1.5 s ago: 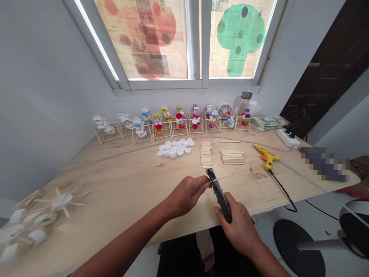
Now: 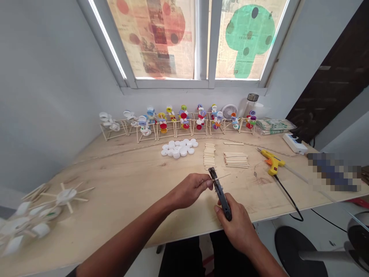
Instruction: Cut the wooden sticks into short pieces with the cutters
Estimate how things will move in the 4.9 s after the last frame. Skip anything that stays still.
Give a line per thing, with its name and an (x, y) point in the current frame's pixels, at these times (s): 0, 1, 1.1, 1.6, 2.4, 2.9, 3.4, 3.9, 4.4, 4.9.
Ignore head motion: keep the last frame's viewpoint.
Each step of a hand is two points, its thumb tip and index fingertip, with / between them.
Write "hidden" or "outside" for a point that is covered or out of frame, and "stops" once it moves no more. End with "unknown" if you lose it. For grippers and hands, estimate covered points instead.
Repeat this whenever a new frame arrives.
black cutters: (220, 195) (221, 191) (229, 190) (249, 192) (249, 193) (255, 196) (252, 195) stops
wooden stick: (219, 178) (209, 177) (207, 174) (213, 168) (214, 169) (211, 166) stops
short wooden stick piece: hidden (236, 181) (236, 181) hidden hidden hidden (218, 174) (215, 169) (213, 167) (210, 168)
left hand: (211, 181)/(212, 191) (209, 180)/(210, 187) (207, 180)/(206, 186) (211, 173)/(210, 171) (210, 172)/(211, 170) (242, 183)/(240, 185) (212, 176)/(212, 177) (213, 171)/(212, 173) (209, 169)/(210, 167) (202, 167)/(201, 168)
right hand: (218, 208)/(219, 209) (217, 204)/(219, 207) (222, 201)/(222, 204) (240, 197)/(236, 197) (241, 198)/(237, 197) (247, 203)/(241, 201) (244, 203)/(239, 200) stops

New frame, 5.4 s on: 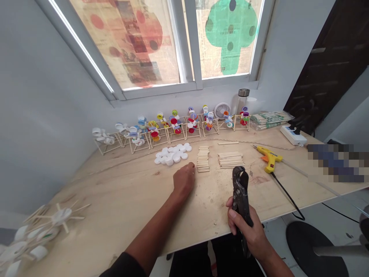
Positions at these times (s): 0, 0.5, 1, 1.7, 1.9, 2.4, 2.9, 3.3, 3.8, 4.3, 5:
black cutters: (241, 200) (242, 200) (248, 198) (251, 196) (244, 194) (242, 193) (237, 192) (232, 188) stops
long wooden stick: hidden hidden (233, 167) (229, 179) (228, 199) (222, 204) (218, 206) (212, 203) (215, 202) stops
short wooden measuring stick: hidden hidden hidden hidden (208, 205) (196, 197) (195, 192) (206, 200) (210, 204) stops
left hand: (193, 169)/(193, 170) (194, 168)/(195, 167) (225, 172)/(227, 170) (223, 186)/(223, 189) (225, 208)/(222, 211) (204, 202)/(206, 197) (200, 197)/(203, 189) (214, 204)/(213, 215) (214, 208)/(216, 222) stops
right hand: (232, 209)/(228, 207) (233, 209)/(229, 207) (239, 207)/(234, 203) (241, 202)/(236, 195) (230, 197)/(230, 191) (226, 194)/(228, 195) (224, 195)/(226, 197) (218, 193)/(220, 194) stops

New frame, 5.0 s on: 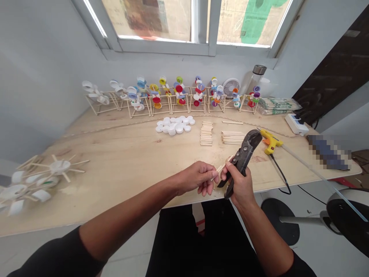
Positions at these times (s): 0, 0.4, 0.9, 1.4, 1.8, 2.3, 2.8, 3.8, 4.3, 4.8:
black cutters: (242, 159) (243, 171) (230, 181) (226, 179) (225, 179) (224, 177) (221, 169) stops
long wooden stick: (222, 168) (215, 156) (222, 160) (224, 160) (222, 160) (221, 159) (218, 152) (218, 147) (216, 149) (219, 150)
short wooden measuring stick: (218, 170) (210, 162) (213, 164) (215, 163) (214, 163) (212, 161) (210, 154) (210, 149) (189, 149) hidden
left hand: (222, 173)/(219, 185) (210, 166)/(206, 178) (210, 168)/(200, 180) (211, 166)/(202, 172) (210, 166)/(200, 173) (209, 164)/(199, 173) (206, 156)/(199, 161) (204, 152)/(208, 151) (202, 152)/(203, 151) (207, 156)/(210, 156)
right hand: (227, 161)/(228, 162) (231, 177)/(229, 173) (222, 198)/(220, 190) (219, 193)/(217, 188) (218, 193)/(216, 189) (217, 190)/(215, 188) (214, 179)/(216, 183) (213, 175)/(216, 179) (215, 176)/(215, 179) (216, 180)/(215, 178)

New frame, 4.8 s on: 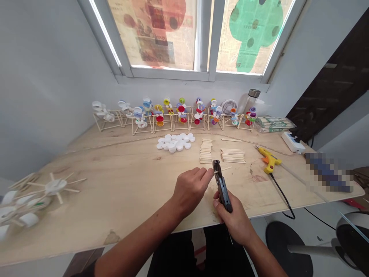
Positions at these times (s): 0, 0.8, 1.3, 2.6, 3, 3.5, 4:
black cutters: (223, 188) (222, 197) (218, 199) (216, 190) (217, 196) (218, 201) (218, 203)
long wooden stick: (219, 171) (222, 177) (221, 180) (218, 173) (219, 176) (224, 182) (223, 185)
left hand: (207, 176)/(210, 177) (205, 183)/(207, 186) (212, 183)/(213, 195) (205, 178)/(207, 175) (205, 184)/(209, 183) (209, 189)/(209, 195) (212, 190)/(210, 202)
right hand: (216, 202)/(215, 200) (215, 214)/(213, 209) (215, 214)/(212, 206) (212, 203)/(214, 205) (214, 210)/(216, 210) (218, 214)/(217, 209) (218, 216)/(217, 212)

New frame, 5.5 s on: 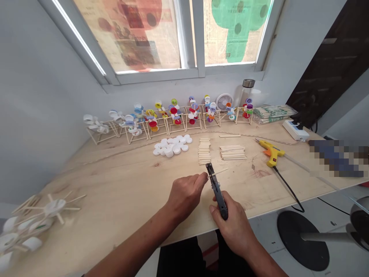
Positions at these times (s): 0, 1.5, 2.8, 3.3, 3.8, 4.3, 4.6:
black cutters: (217, 192) (218, 197) (218, 199) (217, 194) stops
long wooden stick: (216, 173) (219, 177) (218, 181) (217, 176) stops
left hand: (203, 182)/(205, 182) (209, 183)/(213, 191) (209, 186)/(213, 196) (208, 182)/(209, 191) (210, 180)/(209, 189) (207, 177)/(206, 192) (204, 181)/(205, 181)

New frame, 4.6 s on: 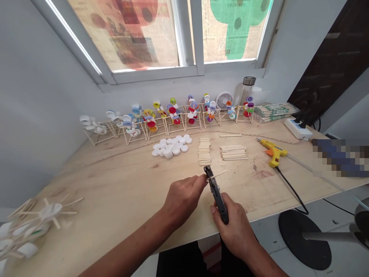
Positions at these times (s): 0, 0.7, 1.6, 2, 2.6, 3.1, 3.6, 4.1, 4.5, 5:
left hand: (204, 184)/(205, 184) (210, 186)/(209, 198) (208, 185)/(208, 198) (205, 187)/(203, 192) (204, 177)/(204, 192) (204, 182)/(202, 190) (208, 178)/(205, 193) (205, 183)/(204, 189) (207, 179)/(207, 193) (204, 180)/(206, 189)

